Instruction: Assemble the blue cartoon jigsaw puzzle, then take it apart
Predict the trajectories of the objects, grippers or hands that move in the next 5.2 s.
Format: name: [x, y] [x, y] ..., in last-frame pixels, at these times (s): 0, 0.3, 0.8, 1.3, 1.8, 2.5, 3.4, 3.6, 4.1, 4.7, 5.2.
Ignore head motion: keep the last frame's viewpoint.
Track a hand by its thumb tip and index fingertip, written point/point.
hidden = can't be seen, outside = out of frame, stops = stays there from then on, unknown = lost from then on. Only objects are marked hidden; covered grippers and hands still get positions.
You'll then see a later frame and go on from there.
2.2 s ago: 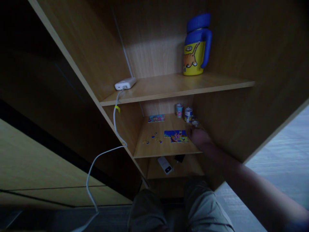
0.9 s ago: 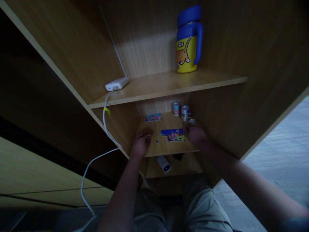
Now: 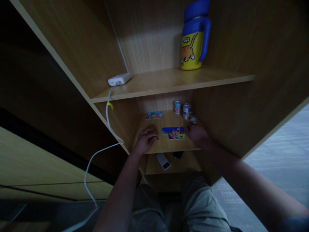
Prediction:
small blue jigsaw piece: [150, 134] [150, 134] [150, 134] [150, 134] [150, 134] [159, 134] [155, 136] stops
left hand: [155, 138]/[157, 136] [158, 141]/[158, 140] [144, 136]/[147, 131] [141, 138]/[145, 131] [150, 134]/[150, 134] [157, 134]/[158, 134] [149, 131]/[152, 130] [144, 134]/[146, 132] [169, 149]/[167, 139] [168, 148]/[165, 139] [151, 149]/[147, 142]

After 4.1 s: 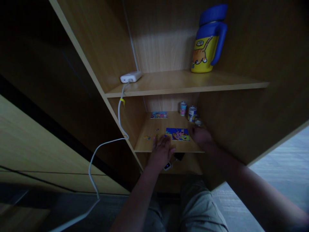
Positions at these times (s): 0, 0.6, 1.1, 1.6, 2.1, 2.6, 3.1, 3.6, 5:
left hand: [173, 149]/[171, 139] [172, 148]/[169, 139] [154, 148]/[151, 141] [154, 148]/[150, 139] [154, 147]/[151, 138] [158, 150]/[155, 141] [161, 148]/[161, 140] [161, 138]/[160, 133] [157, 130]/[157, 131]

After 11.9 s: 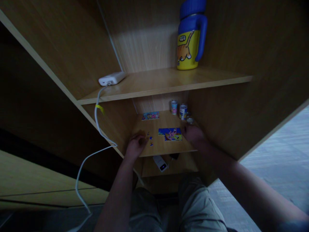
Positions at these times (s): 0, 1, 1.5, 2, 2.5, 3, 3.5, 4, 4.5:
small yellow jigsaw piece: hidden [146, 138] [146, 138] [152, 135] [145, 136] hidden hidden hidden hidden
left hand: [146, 139]/[145, 139] [146, 140]/[145, 140] [144, 138]/[144, 138] [150, 136]/[150, 136] [143, 137]/[144, 137] [137, 136]/[140, 135] [137, 137]/[140, 135] [142, 143]/[143, 142] [142, 143]/[142, 142]

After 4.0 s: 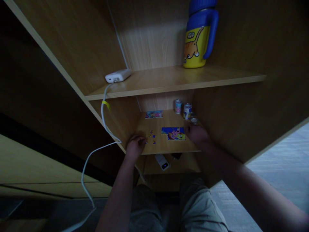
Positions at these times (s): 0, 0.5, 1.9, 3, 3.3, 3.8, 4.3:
small blue and yellow jigsaw piece: [146, 142] [146, 142] [161, 134] [161, 134] [163, 133] hidden hidden
left hand: [145, 140]/[145, 140] [145, 140]/[145, 140] [159, 136]/[161, 135] [154, 137]/[160, 135] [158, 139]/[164, 137] [160, 138]/[164, 137] [162, 137]/[164, 135]

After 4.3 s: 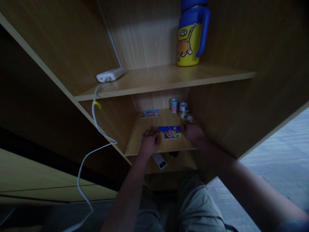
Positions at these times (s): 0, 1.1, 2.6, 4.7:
left hand: [159, 137]/[161, 135] [154, 137]/[159, 134] [168, 150]/[165, 155] [135, 139]/[138, 138]
right hand: [183, 125]/[185, 128] [165, 135]/[161, 131] [180, 127]/[181, 128] [183, 126]/[186, 131]

